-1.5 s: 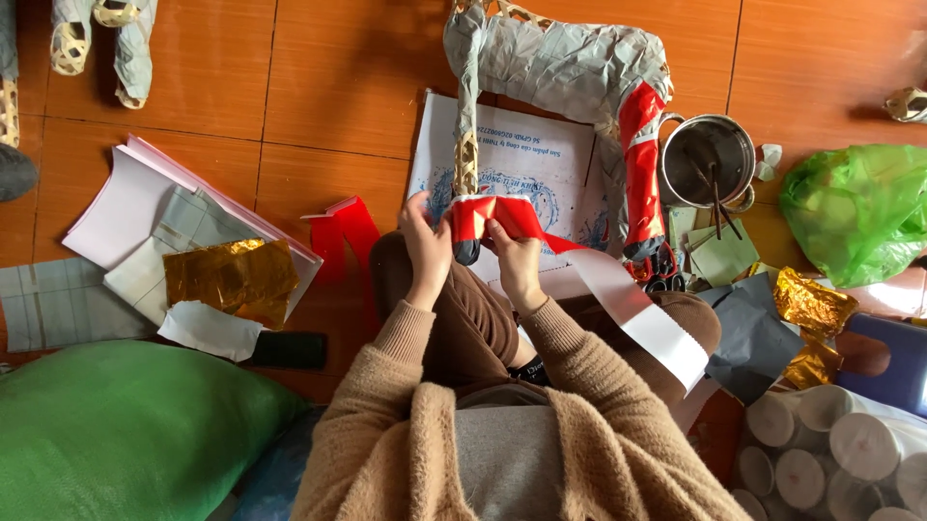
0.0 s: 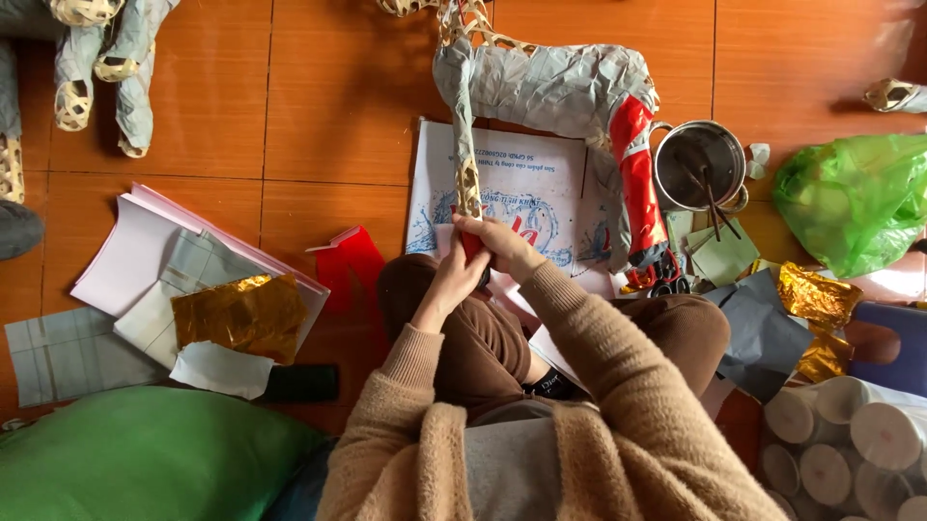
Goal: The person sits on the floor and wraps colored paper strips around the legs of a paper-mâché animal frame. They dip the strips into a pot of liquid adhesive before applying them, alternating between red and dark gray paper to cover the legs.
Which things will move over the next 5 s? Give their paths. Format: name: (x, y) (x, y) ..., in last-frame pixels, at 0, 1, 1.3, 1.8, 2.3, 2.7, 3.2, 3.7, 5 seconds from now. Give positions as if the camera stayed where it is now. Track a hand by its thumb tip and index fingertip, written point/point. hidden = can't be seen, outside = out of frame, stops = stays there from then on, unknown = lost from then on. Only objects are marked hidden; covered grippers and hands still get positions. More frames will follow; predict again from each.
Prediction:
red paper strip with white back: (475, 246) (437, 226) (397, 169) (518, 208) (508, 187) (463, 221) (455, 184) (469, 179) (454, 187)
left hand: (498, 244)/(474, 225) (449, 217)/(437, 216) (414, 150)/(415, 161) (490, 221)/(457, 211) (495, 236)/(457, 203) (492, 218)/(431, 175) (529, 159)/(550, 122) (486, 190)/(453, 179) (447, 96)/(420, 39)
right hand: (450, 220)/(453, 225) (445, 217)/(450, 220) (437, 241)/(478, 186) (482, 212)/(491, 236) (474, 207)/(467, 205) (455, 190)/(450, 198) (459, 205)/(470, 189) (489, 182)/(494, 198) (438, 184)/(465, 136)

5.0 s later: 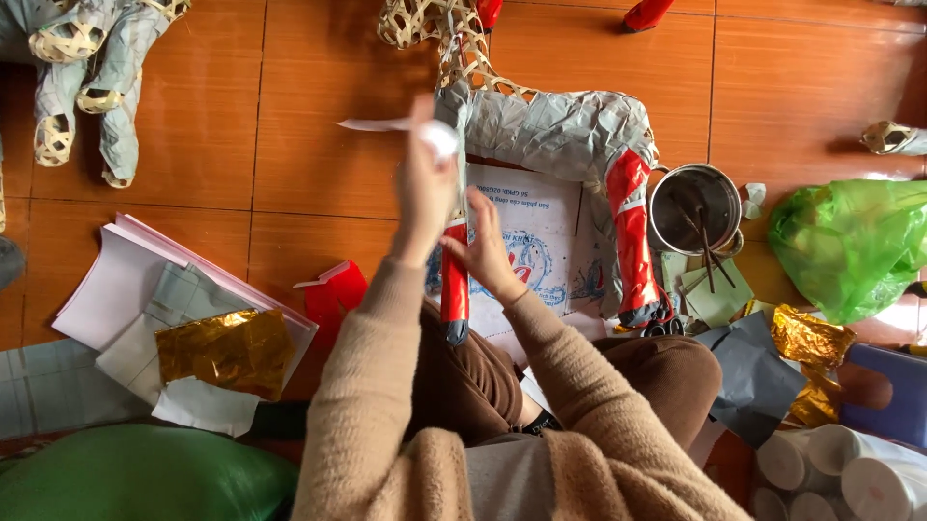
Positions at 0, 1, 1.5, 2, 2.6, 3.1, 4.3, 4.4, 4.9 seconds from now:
thin dark glue stick: (705, 249) (705, 249) (705, 249) (705, 249) (705, 249) (705, 249) (673, 267) (675, 269) (675, 221)
left hand: (449, 155)/(421, 102) (480, 234)/(446, 203) (488, 238)/(437, 178) (506, 163)/(480, 103) (475, 201)/(451, 184) (479, 201)/(418, 149) (453, 169)/(450, 160) (454, 170)/(451, 159) (445, 170)/(446, 157)
right hand: (438, 240)/(467, 190) (477, 210)/(469, 206) (448, 184)/(447, 198) (466, 187)/(462, 189) (484, 198)/(474, 220) (450, 170)/(448, 172) (666, 298)/(670, 278) (664, 299)/(674, 280) (687, 261)/(679, 248)

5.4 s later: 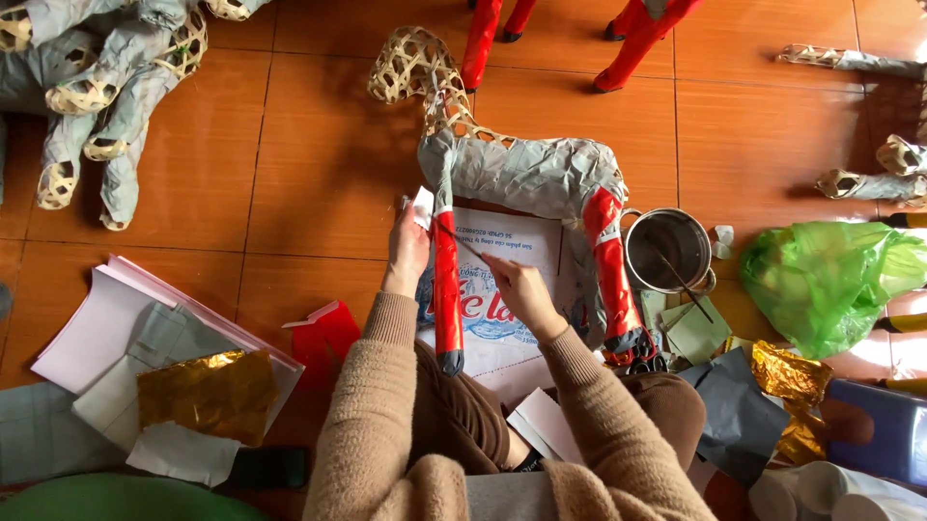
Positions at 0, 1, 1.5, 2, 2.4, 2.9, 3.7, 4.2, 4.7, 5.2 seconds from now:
paper-mâché animal frame: (519, 175) (520, 174) (537, 177) (542, 175) (546, 166) (533, 165) (450, 103) (459, 228) (444, 202) (444, 202)
red paper strip with white back: (446, 287) (443, 279) (442, 274) (443, 280) (451, 263) (452, 266) (556, 287) (513, 341) (505, 309) (505, 309)
thin dark glue stick: (472, 252) (669, 263) hidden hidden hidden (684, 284) stops
left hand: (408, 205)/(417, 194) (454, 216)/(435, 188) (467, 220)/(461, 210) (465, 223)/(447, 186) (452, 193)/(459, 179) (481, 220)/(451, 171) (448, 417)/(474, 412) (525, 338)/(508, 306) (499, 357)/(507, 360) (516, 381)/(517, 371)
right hand: (493, 268)/(478, 255) (668, 288)/(672, 269) (446, 306)/(449, 294) (447, 302)/(452, 285) (448, 294)/(450, 284) (441, 286)/(444, 278) (556, 352)/(525, 338) (585, 408)/(587, 394) (724, 434)/(726, 444) (712, 388)/(730, 391)

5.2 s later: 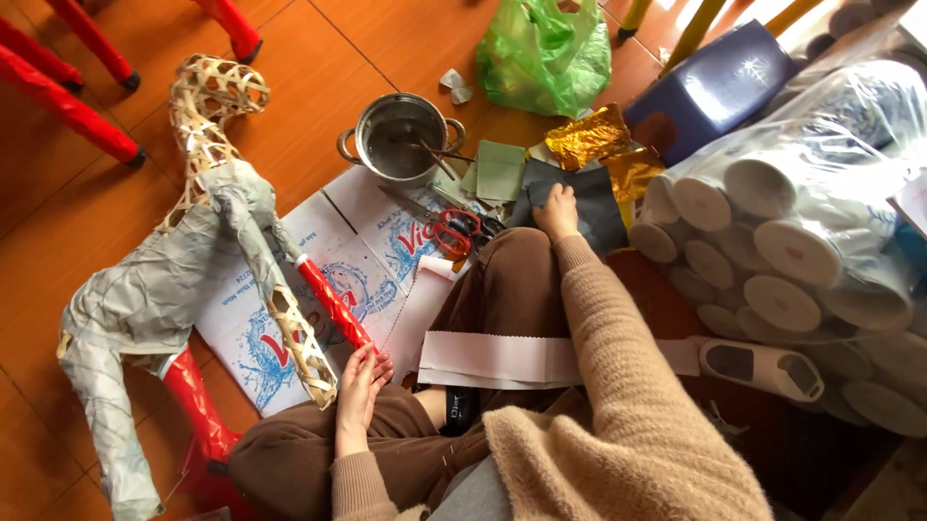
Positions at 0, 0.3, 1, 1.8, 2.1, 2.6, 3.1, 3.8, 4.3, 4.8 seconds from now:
dark gray paper sheet: (577, 205) (574, 203) (466, 242) (334, 369) (334, 380) (370, 358) (363, 371) (296, 399) (302, 374) (313, 365)
left hand: (372, 353)/(374, 343) (373, 350)/(374, 341) (367, 343)/(383, 331) (297, 395)/(310, 389) (290, 421)/(309, 410) (297, 396)/(314, 378) (312, 397)/(333, 384) (274, 437)/(293, 396) (297, 369)/(300, 366) (266, 341)/(280, 340)
right hand: (538, 207)/(552, 197) (524, 218)/(553, 200) (453, 299)/(457, 302) (374, 345)/(379, 299) (373, 355)/(374, 352) (410, 329)/(410, 331) (397, 342)/(398, 344) (318, 377)/(322, 370) (294, 344)/(295, 321) (284, 353)/(293, 324)

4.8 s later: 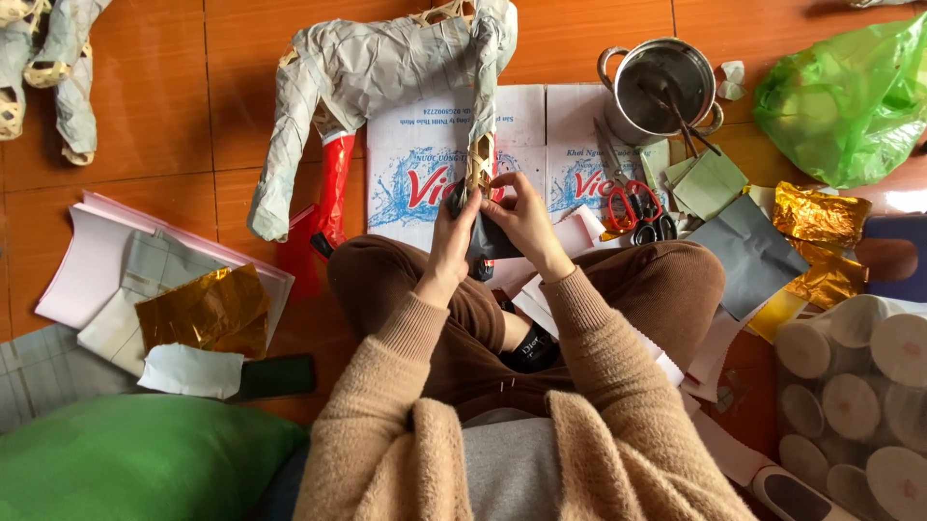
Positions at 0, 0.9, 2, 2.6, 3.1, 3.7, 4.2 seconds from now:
red paper strip with white back: (637, 340) (637, 340) (637, 340) (594, 318) (594, 307) (734, 268) (734, 268)
left hand: (487, 182)/(475, 192) (515, 204)/(486, 188) (506, 191)/(492, 198) (491, 186)/(486, 193) (483, 185)/(484, 200) (480, 197)/(483, 208) (486, 200)/(486, 202)
right hand: (470, 204)/(487, 186) (525, 255)/(510, 242) (489, 212)/(487, 212) (562, 307)/(569, 267) (583, 271)/(580, 264) (644, 89)/(626, 76) (605, 87)/(586, 91)

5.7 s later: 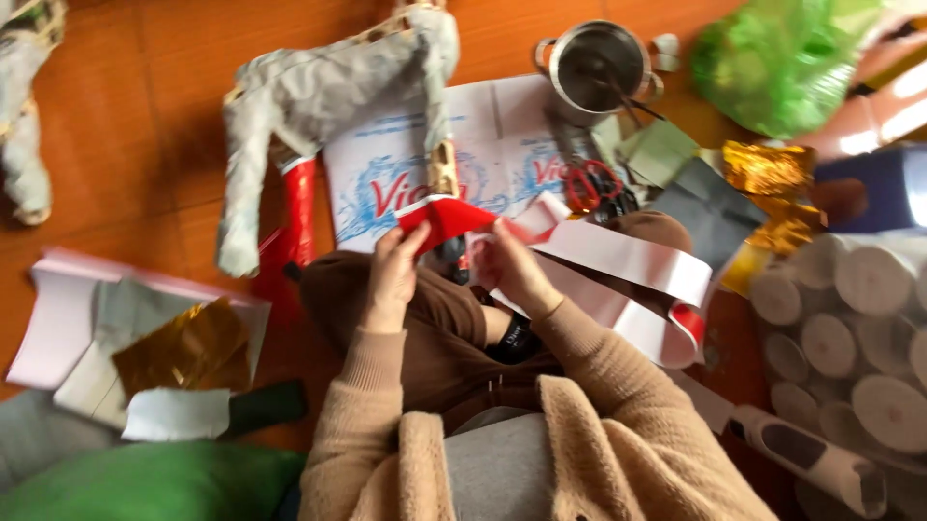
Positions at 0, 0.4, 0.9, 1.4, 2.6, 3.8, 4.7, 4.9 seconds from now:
paper-mâché animal frame: (340, 87) (340, 87) (340, 87) (342, 84) (335, 75) (331, 67) (336, 76) (337, 76)
red paper strip with white back: (616, 253) (603, 249) (600, 248) (598, 245) (582, 212) (345, 137) (469, 169) (458, 174)
left hand: (433, 220)/(421, 219) (408, 214)/(418, 222) (424, 235)/(424, 221) (459, 220)/(444, 200) (439, 206)/(440, 194) (412, 130)/(363, 132) (467, 211)/(433, 193) (460, 212)/(433, 196)
right hand: (503, 218)/(477, 247) (474, 224)/(482, 233) (473, 225)/(482, 231) (486, 225)/(495, 233) (428, 199)/(436, 192) (419, 217)/(453, 160) (473, 213)/(473, 247) (449, 193)/(441, 197)

